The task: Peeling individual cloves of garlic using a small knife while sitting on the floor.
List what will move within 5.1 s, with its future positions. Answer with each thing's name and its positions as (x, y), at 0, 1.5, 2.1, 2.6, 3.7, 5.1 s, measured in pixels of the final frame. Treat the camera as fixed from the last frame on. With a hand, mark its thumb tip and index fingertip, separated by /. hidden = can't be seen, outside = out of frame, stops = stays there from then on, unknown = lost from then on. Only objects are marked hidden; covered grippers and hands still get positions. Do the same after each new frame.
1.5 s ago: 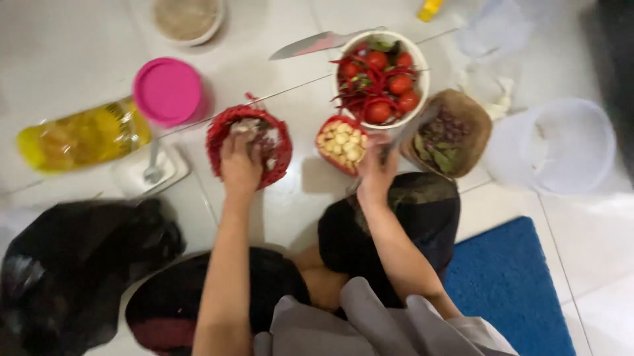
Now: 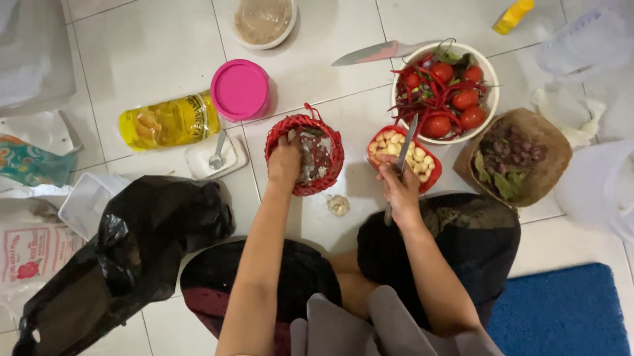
small paring knife: (402, 158) hidden (372, 176) (352, 193) (319, 178) (356, 194)
garlic clove: hidden hidden (333, 231) (333, 231) hidden (305, 199)
bunch of papery garlic scraps: hidden (314, 192) (219, 251) hidden hidden hidden
left hand: (295, 155)/(294, 133) (323, 190)/(321, 183) (225, 248)/(214, 242) (104, 309)/(95, 309) (331, 219)/(327, 216) (300, 202)/(299, 197)
right hand: (382, 162)/(383, 156) (319, 215)/(324, 189) (358, 183)/(356, 176) (341, 202)/(340, 196) (332, 188)/(323, 173) (346, 199)/(343, 195)

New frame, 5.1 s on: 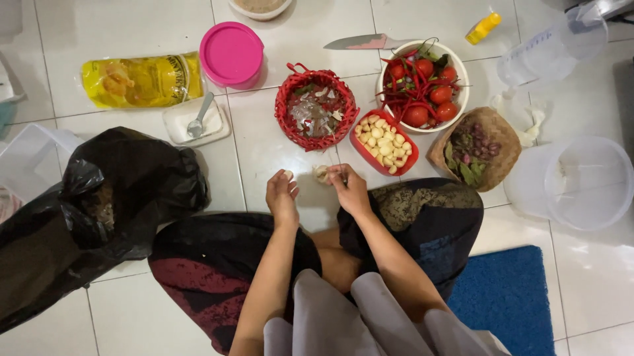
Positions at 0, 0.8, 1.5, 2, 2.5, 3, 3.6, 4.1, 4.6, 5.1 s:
small paring knife: (342, 170) (308, 172) (305, 180) (309, 174) (321, 171) (309, 173) (316, 170) (330, 155) (301, 183) (309, 175)
garlic clove: (288, 175) (299, 173) hidden hidden (317, 183) (315, 186) (314, 180) (310, 182) (303, 176) (302, 177)
left hand: (284, 176)/(283, 172) (300, 173)/(298, 167) (310, 182)/(313, 181) (316, 185)/(314, 183) (313, 183)/(318, 176) (316, 185)/(314, 181) (310, 181)/(310, 174) (308, 187)/(308, 177) (299, 181)/(298, 171) (300, 179)/(299, 175)
right hand: (332, 174)/(328, 171) (317, 180)/(313, 167) (312, 192)/(312, 183) (314, 185)/(317, 187) (328, 175)/(330, 185) (321, 182)/(322, 187) (325, 180)/(324, 185) (336, 166)/(331, 164) (314, 192)/(308, 175) (319, 185)/(310, 175)

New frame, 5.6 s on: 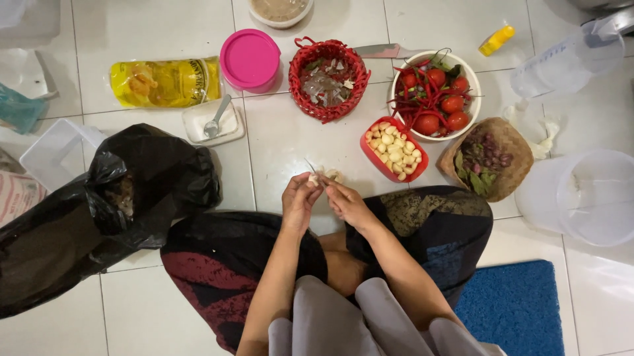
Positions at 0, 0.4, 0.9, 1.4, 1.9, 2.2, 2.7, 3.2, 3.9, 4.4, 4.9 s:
right hand: (327, 184)/(321, 177) (328, 181)/(322, 168) (324, 192)/(317, 175) (322, 190)/(317, 174) (327, 185)/(319, 173) (328, 186)/(320, 173) (328, 185)/(321, 175) (329, 185)/(322, 174) (324, 188)/(323, 174) (322, 190)/(320, 163) (330, 179)/(322, 166)

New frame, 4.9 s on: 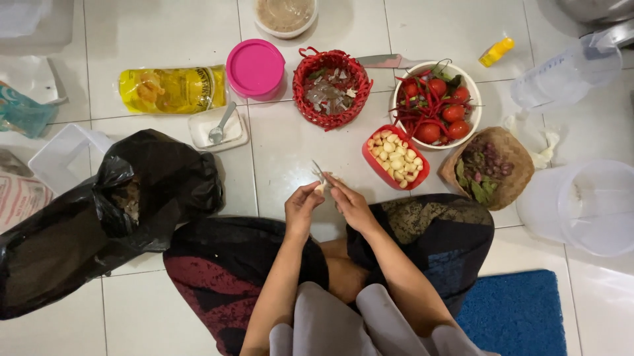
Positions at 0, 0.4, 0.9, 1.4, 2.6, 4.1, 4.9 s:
small paring knife: (322, 175) (321, 178) (322, 179) (315, 183) (321, 179) (339, 164) (316, 186)
right hand: (331, 186)/(324, 173) (332, 191)/(326, 182) (331, 188)/(323, 182) (326, 194)/(320, 179) (331, 188)/(326, 181) (350, 178)/(343, 170) (329, 196)/(321, 182)

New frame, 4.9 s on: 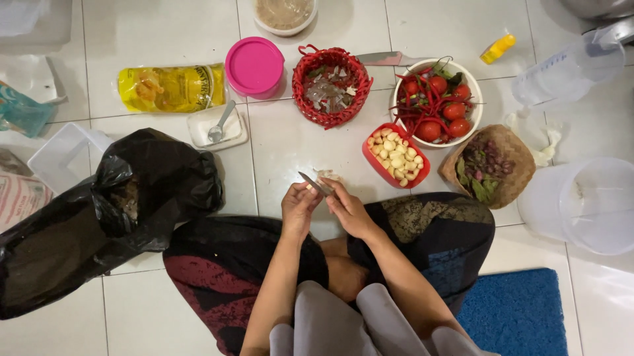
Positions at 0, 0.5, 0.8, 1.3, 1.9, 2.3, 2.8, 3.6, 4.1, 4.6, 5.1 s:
small paring knife: (316, 185) (319, 179) (315, 178) (315, 183) (316, 178) (320, 179) (327, 179) (337, 172) (347, 171) (397, 178) (350, 166)
garlic clove: (311, 187) (314, 187) (312, 184) (313, 185) (317, 185) (316, 182) (300, 180) (314, 186) (336, 186) hidden hidden
left hand: (315, 188)/(308, 184) (315, 189)/(309, 184) (313, 188)/(308, 179) (316, 189)/(310, 174) (320, 191)/(311, 175) (319, 189)/(310, 172) (295, 185)/(296, 170) (312, 189)/(308, 181) (317, 187)/(320, 188) (316, 189)/(314, 183) (325, 224)/(324, 222)
right hand: (329, 196)/(321, 181) (333, 191)/(321, 185) (331, 192)/(321, 183) (326, 194)/(320, 181) (327, 190)/(320, 179) (330, 191)/(323, 182) (324, 191)/(323, 195) (326, 197)/(329, 185) (330, 189)/(333, 181) (381, 166)/(389, 162) (334, 189)/(350, 176)

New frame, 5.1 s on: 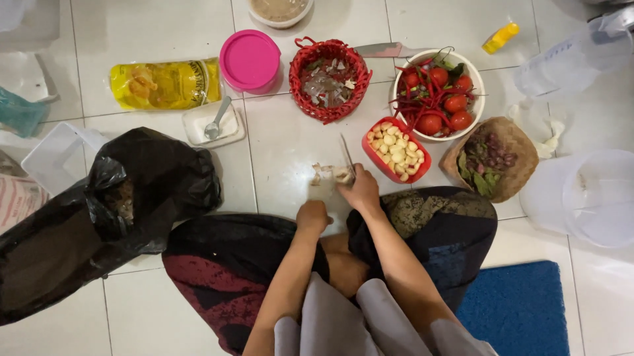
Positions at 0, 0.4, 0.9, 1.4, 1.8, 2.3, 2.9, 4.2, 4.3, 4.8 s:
small paring knife: (349, 161) (364, 163) (364, 158) (364, 155) (364, 153) (354, 164) (349, 162) (327, 169) (331, 171) (356, 160)
garlic bulb: (343, 175) (354, 167) (356, 165) (358, 165) (355, 167) (343, 176) (333, 181) (331, 184) (334, 182) (341, 173)
garlic clove: hidden hidden hidden hidden hidden hidden hidden hidden (324, 182) (308, 180)
bunch of garlic peels: (319, 174) (319, 174) (319, 184) (319, 193) (281, 201) (167, 223) hidden hidden hidden hidden
left hand: (325, 220)/(323, 219) (311, 175)/(311, 164) (327, 189)/(329, 186) (319, 192)/(321, 191) (319, 198)/(319, 201) (176, 219)/(174, 220) (101, 241)/(79, 236) (324, 192)/(320, 175) (321, 193)/(319, 177) (314, 182)/(304, 169)
right hand: (333, 185)/(349, 171) (342, 175)/(362, 163) (344, 170)/(363, 155) (343, 170)/(360, 156) (341, 172)/(358, 158) (336, 180)/(351, 163) (333, 184)/(346, 167) (323, 188)/(330, 179) (331, 180)/(332, 180) (345, 170)/(349, 167)

